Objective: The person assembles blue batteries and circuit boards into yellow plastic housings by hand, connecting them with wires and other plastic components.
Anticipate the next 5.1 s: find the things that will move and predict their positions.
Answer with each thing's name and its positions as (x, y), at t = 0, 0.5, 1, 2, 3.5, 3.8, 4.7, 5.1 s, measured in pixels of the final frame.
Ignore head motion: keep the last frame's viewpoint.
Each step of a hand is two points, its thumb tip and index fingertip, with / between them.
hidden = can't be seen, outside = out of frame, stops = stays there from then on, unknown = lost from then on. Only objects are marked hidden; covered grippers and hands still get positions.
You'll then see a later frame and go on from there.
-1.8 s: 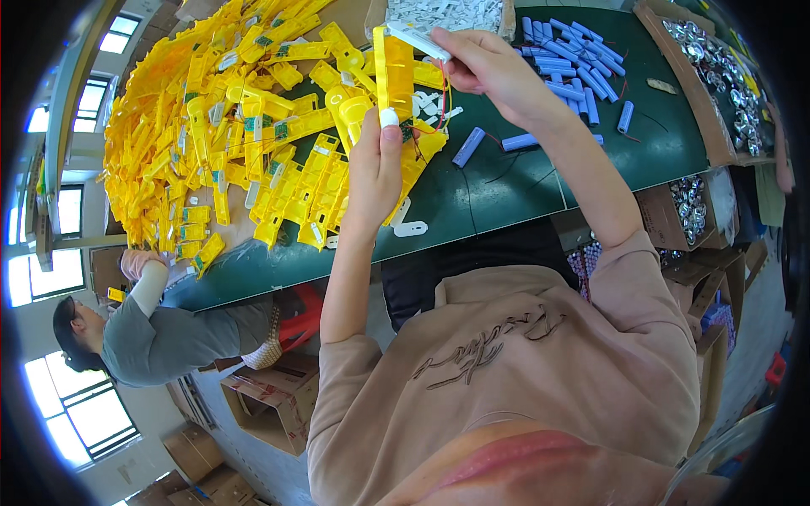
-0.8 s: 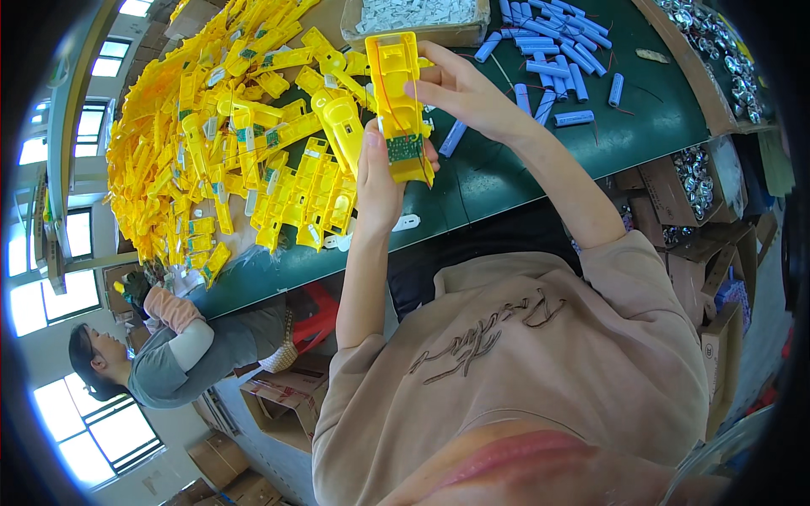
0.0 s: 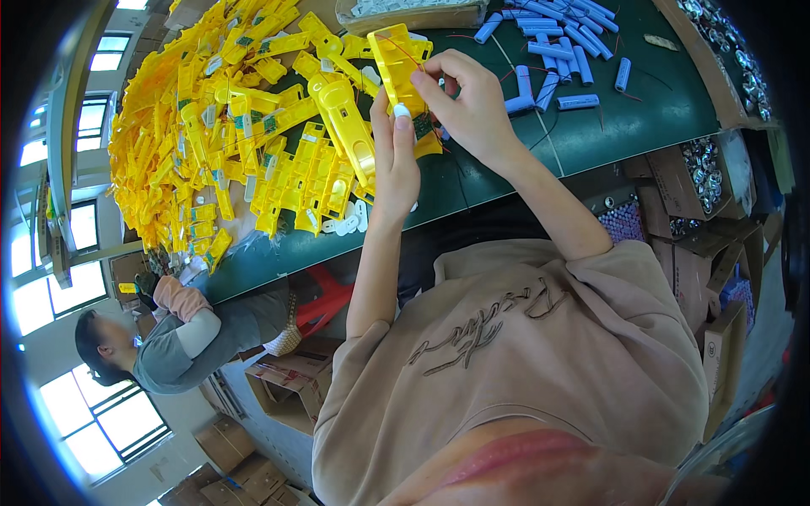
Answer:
yellow housing with circuit board: (404, 86) (385, 68) (389, 13) (360, 41) (359, 56) (346, 59) (349, 51) (352, 49)
blue battery with wires: hidden hidden hidden outside (385, 55) (359, 55) (364, 57) (376, 59)
left hand: (398, 117)/(391, 84) (374, 91)/(378, 64) (375, 57)/(357, 40) (380, 78)/(376, 56) (397, 77)/(385, 54) (375, 81)/(373, 66) (372, 83)/(369, 65) (387, 86)/(371, 60)
right hand: (413, 87)/(418, 81) (402, 91)/(410, 88) (403, 77)/(394, 60) outside (373, 32)/(380, 15) outside outside outside

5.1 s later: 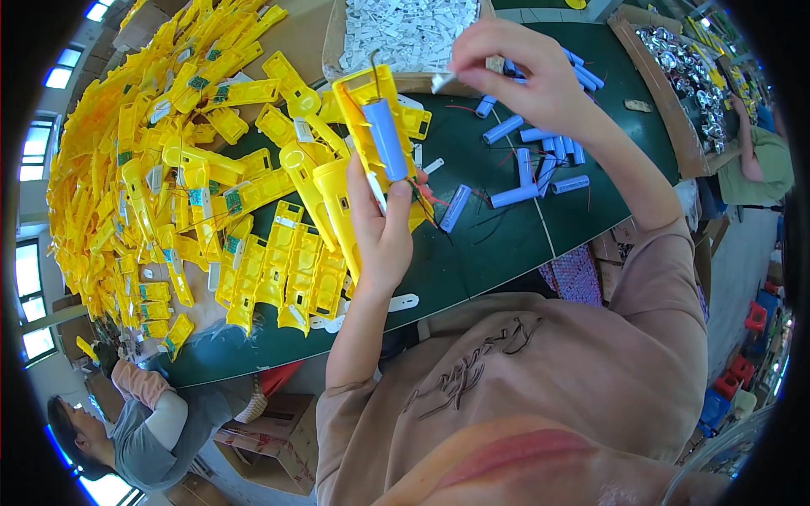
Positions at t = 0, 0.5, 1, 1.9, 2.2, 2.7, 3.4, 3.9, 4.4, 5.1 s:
yellow housing with circuit board: (382, 142) (420, 147) (426, 152) (416, 158) (460, 103) outside outside stops
blue battery with wires: (386, 140) (429, 142) (433, 138) (417, 133) (461, 69) outside hidden hidden hidden hidden
small white plastic tab: (443, 81) (433, 80) (422, 82) (404, 84) hidden hidden hidden hidden hidden hidden
yellow housing with circuit board: hidden hidden hidden hidden hidden hidden (183, 126) (175, 105) (202, 110) (172, 135)
white wired light module: hidden hidden hidden hidden hidden hidden hidden hidden (278, 193) (390, 71)
left hand: (402, 180)/(377, 140) (430, 189)/(411, 141) (432, 180)/(414, 136) (423, 174)/(407, 135) (413, 182)/(366, 133) (267, 209)/(254, 172) (185, 117)/(160, 117) (144, 142)/(148, 119) (140, 144)/(143, 91) (143, 148)/(134, 106)
right hand: (463, 72)/(453, 63) (447, 86)/(444, 75) (439, 84)/(433, 63) (414, 128)/(406, 71) (457, 35)/(455, 2) outside (362, 33)/(342, 13) (214, 106)/(205, 83) (192, 82)/(174, 116) (350, 87)/(352, 56)

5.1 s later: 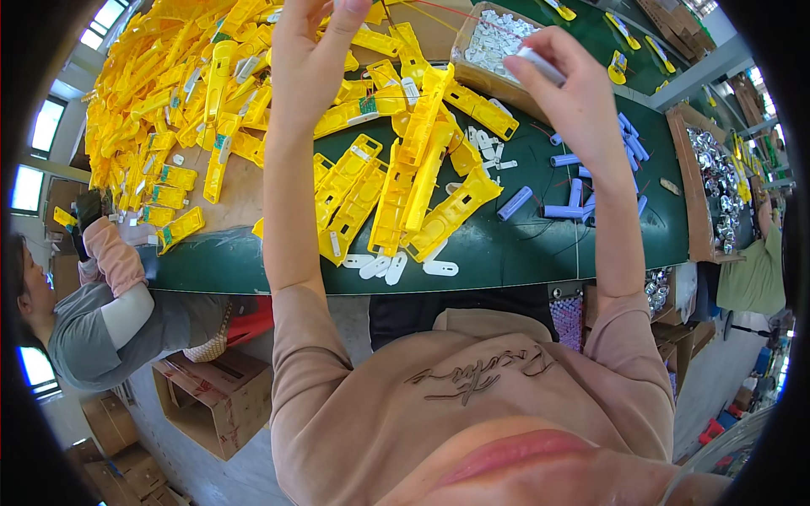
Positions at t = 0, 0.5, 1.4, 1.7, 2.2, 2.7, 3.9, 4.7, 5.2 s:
yellow housing with circuit board: (370, 8) (407, 9) (488, 47) (497, 60) (482, 45) (502, 63) (504, 122) (491, 137) (466, 151)
white wired light module: (542, 66) (627, 7) (549, 39) (541, 37) hidden hidden hidden hidden hidden
left hand: outside (379, 5)/outside (475, 85)/(464, 42) (482, 102)/(474, 60) (444, 42)/(467, 49) (477, 73)/(476, 26) (482, 148)/(479, 86) (483, 166)/(475, 118) (464, 162)/(451, 123)
right hand: (517, 60)/(517, 44) (626, 18)/outside (552, 29)/(541, 17) (549, 34)/(534, 22) (526, 30)/(515, 0) (525, 29)/outside (535, 138)/(532, 98) (488, 182)/(503, 184) (469, 190)/(480, 186)

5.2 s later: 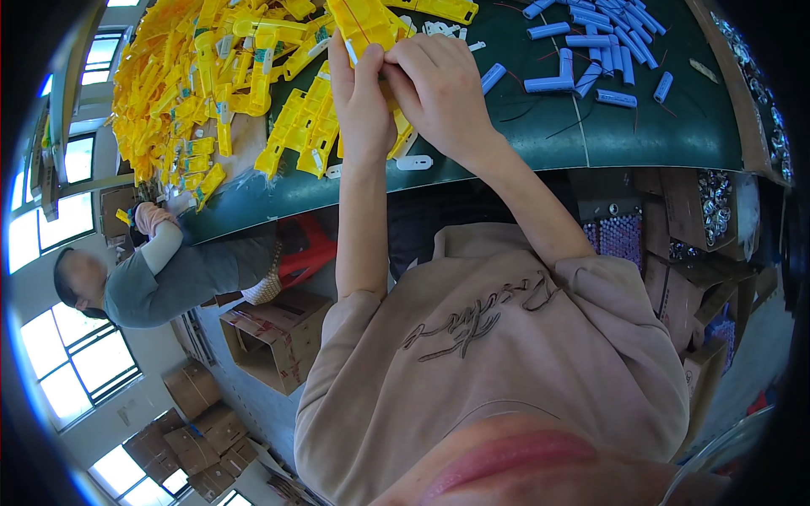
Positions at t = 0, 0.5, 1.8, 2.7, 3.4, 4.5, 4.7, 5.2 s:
yellow housing with circuit board: (371, 38) (363, 65) (389, 57) hidden (421, 76) (409, 74) (380, 71) (385, 61)
blue battery with wires: (548, 85) (548, 85) (548, 85) (533, 100) (492, 65) (403, 59) (375, 59) (381, 53)
left hand: (371, 48)/(359, 21) (370, 81)/(357, 52) (398, 75)/(379, 49) unknown
right hand: (386, 71)/(394, 63) (538, 72)/(531, 63) (411, 98)/(421, 94) (534, 105)/(535, 93) (487, 62)/(479, 35) (445, 33)/outside outside outside

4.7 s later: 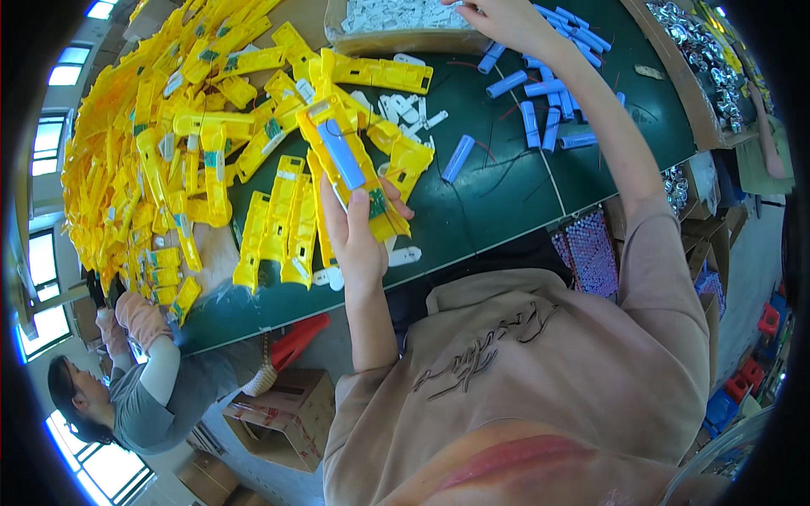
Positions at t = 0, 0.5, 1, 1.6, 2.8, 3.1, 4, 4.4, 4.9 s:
yellow housing with circuit board: (351, 168) (353, 149) (365, 161) (364, 175) (346, 154) (354, 159) (387, 202) (418, 201) (442, 207)
blue battery with wires: (342, 154) (346, 142) (356, 151) (358, 161) (342, 150) (348, 156) (375, 189) (414, 198) (447, 201)
small white plastic tab: hidden hidden hidden hidden hidden (438, 22) (486, 121) (493, 140) (448, 129)
left hand: (357, 191)/(348, 160) (357, 180)/(350, 150) (369, 188)/(359, 156) (373, 196)/(360, 161) (356, 193)/(339, 159) (359, 195)/(345, 162) (385, 230)/(368, 188) (421, 236)/(392, 184) (447, 245)/(416, 186)
right hand: (455, 13)/(447, 2) (433, 24)/(426, 21) (425, 2)/outside outside (431, 13)/(433, 7) (438, 25)/(427, 20) (496, 123)/(482, 111) (506, 141)/(492, 124) (470, 130)/(470, 114)

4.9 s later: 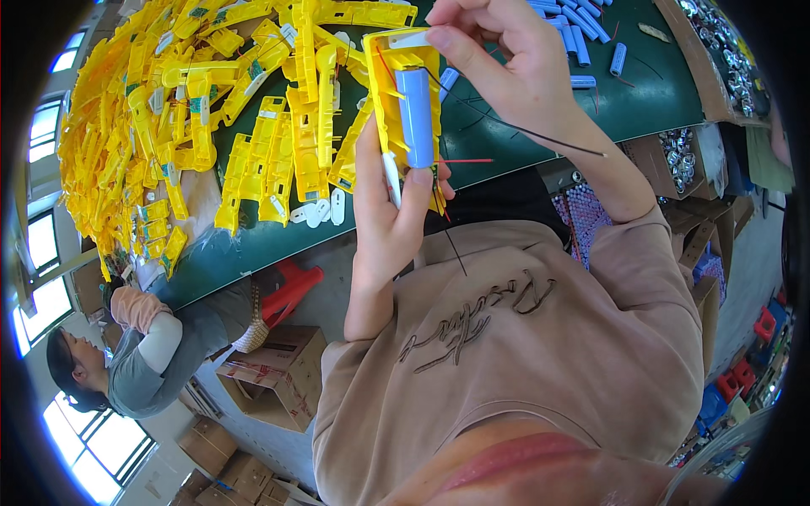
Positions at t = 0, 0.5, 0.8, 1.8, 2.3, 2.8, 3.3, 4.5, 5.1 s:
yellow housing with circuit board: (408, 120) (403, 116) (398, 115) (415, 133) (441, 25) outside hidden hidden hidden
blue battery with wires: (415, 118) (408, 112) (403, 109) (416, 114) (442, 2) outside hidden hidden hidden
yellow housing with circuit board: hidden hidden hidden hidden hidden (258, 82) (252, 32) (219, 84) (265, 69)
white wired light module: hidden hidden hidden hidden hidden hidden hidden (393, 173) outside
left hand: (420, 171)/(388, 109) (413, 160)/(387, 106) (410, 154)/(385, 105) (413, 161)/(402, 116) (428, 77)/(383, 41) (260, 99)/(246, 74) (196, 42)/(227, 21) (121, 148)/(209, 20) (234, 106)/(301, 64)
right hand: (433, 39)/(434, 25) (427, 36)/(428, 32) (427, 39)/(428, 35) (408, 61)/(384, 53) (447, 6)/outside outside outside (360, 166)/(341, 164) outside/(421, 27)

